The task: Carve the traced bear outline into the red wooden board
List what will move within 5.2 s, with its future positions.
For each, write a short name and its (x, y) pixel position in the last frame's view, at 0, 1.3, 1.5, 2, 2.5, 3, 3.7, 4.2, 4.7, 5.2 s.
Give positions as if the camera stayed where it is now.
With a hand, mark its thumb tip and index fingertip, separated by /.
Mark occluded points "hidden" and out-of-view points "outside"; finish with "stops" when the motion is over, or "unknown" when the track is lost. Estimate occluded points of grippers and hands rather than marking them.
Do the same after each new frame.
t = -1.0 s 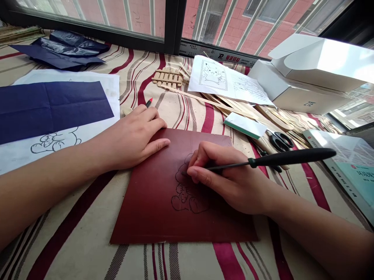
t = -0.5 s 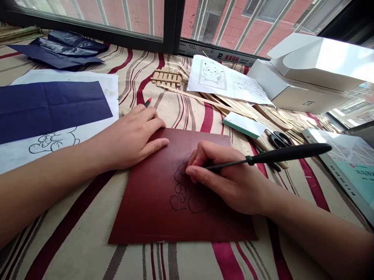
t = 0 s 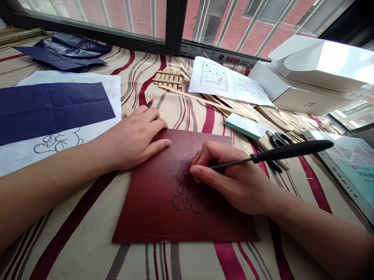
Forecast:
black-handled needle tool: (259, 157) (267, 143) (262, 150) (259, 157) (259, 161) (259, 161) (257, 159) (258, 157) (259, 162) (258, 161)
right hand: (189, 168)/(201, 178) (192, 156)/(211, 164) (189, 163)/(206, 171) (190, 167)/(203, 177) (188, 168)/(201, 178) (188, 169)/(199, 178) (188, 168)/(199, 178) (189, 165)/(200, 176) (187, 171)/(199, 178) (187, 171)/(199, 180)

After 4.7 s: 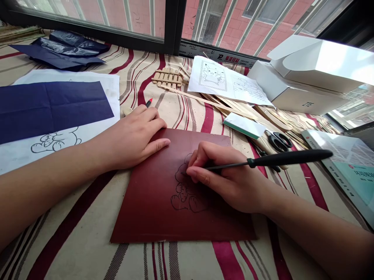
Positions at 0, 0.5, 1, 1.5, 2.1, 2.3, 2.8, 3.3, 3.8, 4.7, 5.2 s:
black-handled needle tool: (257, 162) (256, 160) (342, 118) (265, 138) (236, 145) stops
white and green sanding block: (245, 125) (245, 125) (245, 125) (242, 122) (258, 108) (219, 145) (203, 167) (208, 168) (273, 99) (229, 141) (249, 133)
left hand: (168, 139)/(161, 134) (169, 141)/(161, 135) (159, 167)/(180, 161) (162, 151)/(173, 126) (171, 149)/(173, 132) (170, 149)/(174, 133) (171, 150)/(176, 133) (172, 150)/(175, 132) (171, 185)/(197, 177) (161, 135)/(161, 131) (165, 143)/(167, 130)
right hand: (186, 171)/(197, 178) (185, 170)/(197, 179) (236, 115)/(249, 131) (254, 119)/(241, 109) (259, 119)/(248, 98) (227, 149)/(209, 124) (203, 167)/(192, 143) (209, 165)/(200, 142) (268, 106)/(265, 88) (228, 152)/(209, 139) (278, 119)/(268, 121)

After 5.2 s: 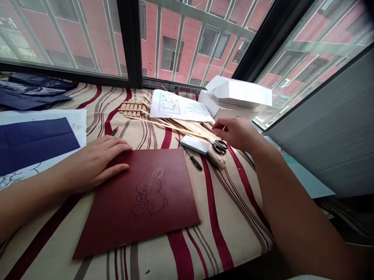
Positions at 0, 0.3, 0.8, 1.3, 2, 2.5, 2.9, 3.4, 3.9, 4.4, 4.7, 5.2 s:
red wooden board with traced outline: (145, 198) (145, 198) (145, 198) (145, 198) (145, 210) (146, 213) (150, 211) (153, 170) (151, 169) (154, 169) stops
wooden-handled carving knife: hidden hidden (215, 155) (217, 123) (171, 186) (172, 184) (174, 190) (184, 157) (185, 158) (179, 147) (177, 151) (178, 158)
left hand: (129, 164)/(132, 153) (129, 168)/(136, 154) (129, 166)/(135, 156) (129, 168)/(136, 155) (134, 182)/(136, 167) (120, 204)/(123, 168) (111, 218)/(135, 164) (123, 181)/(131, 147) (122, 181)/(132, 147) (141, 163)/(141, 142) (141, 163)/(141, 147) (140, 162)/(141, 147)
right hand: (211, 133)/(209, 134) (206, 154)/(208, 155) (214, 157)/(215, 159) (221, 131)/(218, 133) (175, 184)/(164, 185) (176, 185)/(164, 188) (202, 227)/(160, 187) (193, 167)/(176, 157) (190, 162)/(175, 152) (182, 148)/(172, 149) (180, 154)/(177, 155) (181, 159)/(165, 157)

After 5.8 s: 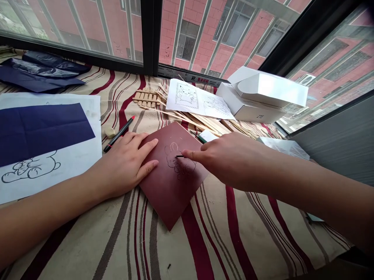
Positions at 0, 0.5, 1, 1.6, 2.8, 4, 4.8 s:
wooden-handled carving knife: (186, 156) (182, 156) (184, 159) (218, 131) (180, 152) (194, 154) (180, 152)
right hand: (202, 161)/(184, 156) (200, 162)/(190, 161) (200, 167)/(186, 159) (220, 146)/(206, 124) (184, 107)/(191, 128) (173, 133)/(185, 162) (204, 111)/(211, 141)

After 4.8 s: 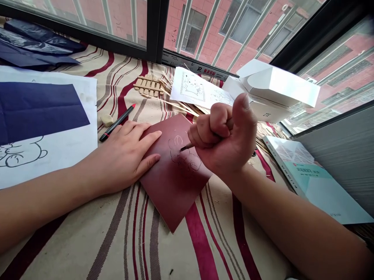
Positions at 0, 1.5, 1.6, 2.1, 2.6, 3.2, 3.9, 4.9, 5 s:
wooden-handled carving knife: (190, 145) (194, 145) (192, 145) (191, 147) (190, 149) (187, 150) (184, 149) (190, 154) (190, 156)
left hand: (160, 153)/(160, 134) (160, 153)/(160, 135) (160, 152)/(160, 134) (159, 153)/(160, 134) (160, 154)/(161, 134) (159, 154)/(160, 134) (159, 151)/(159, 130) (148, 142)/(155, 127) (147, 141)/(155, 125)
right hand: (230, 93)/(226, 134) (241, 100)/(234, 138) (232, 108)/(232, 139) (230, 108)/(234, 142) (227, 112)/(233, 146) (244, 96)/(227, 153) (222, 112)/(236, 142) (220, 136)/(230, 167) (219, 131)/(228, 166)

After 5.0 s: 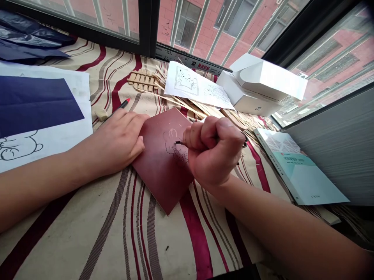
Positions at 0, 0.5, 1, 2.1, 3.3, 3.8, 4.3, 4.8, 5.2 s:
red wooden board with traced outline: (167, 158) (167, 158) (167, 158) (167, 158) (176, 158) stops
wooden-handled carving knife: (182, 143) (181, 139) (180, 143) (187, 135) (193, 137) (191, 137) (189, 136) stops
left hand: (142, 134)/(150, 119) (143, 134)/(150, 122) (143, 134)/(148, 121) (144, 133)/(149, 125) (165, 185)/(149, 137) stops
right hand: (206, 118)/(216, 151) (210, 111)/(221, 135) (211, 112)/(215, 146) (240, 93)/(221, 139) (225, 110)/(230, 137) (244, 90)/(226, 137) (226, 96)/(225, 139) (217, 106)/(226, 140) (214, 112)/(226, 141)

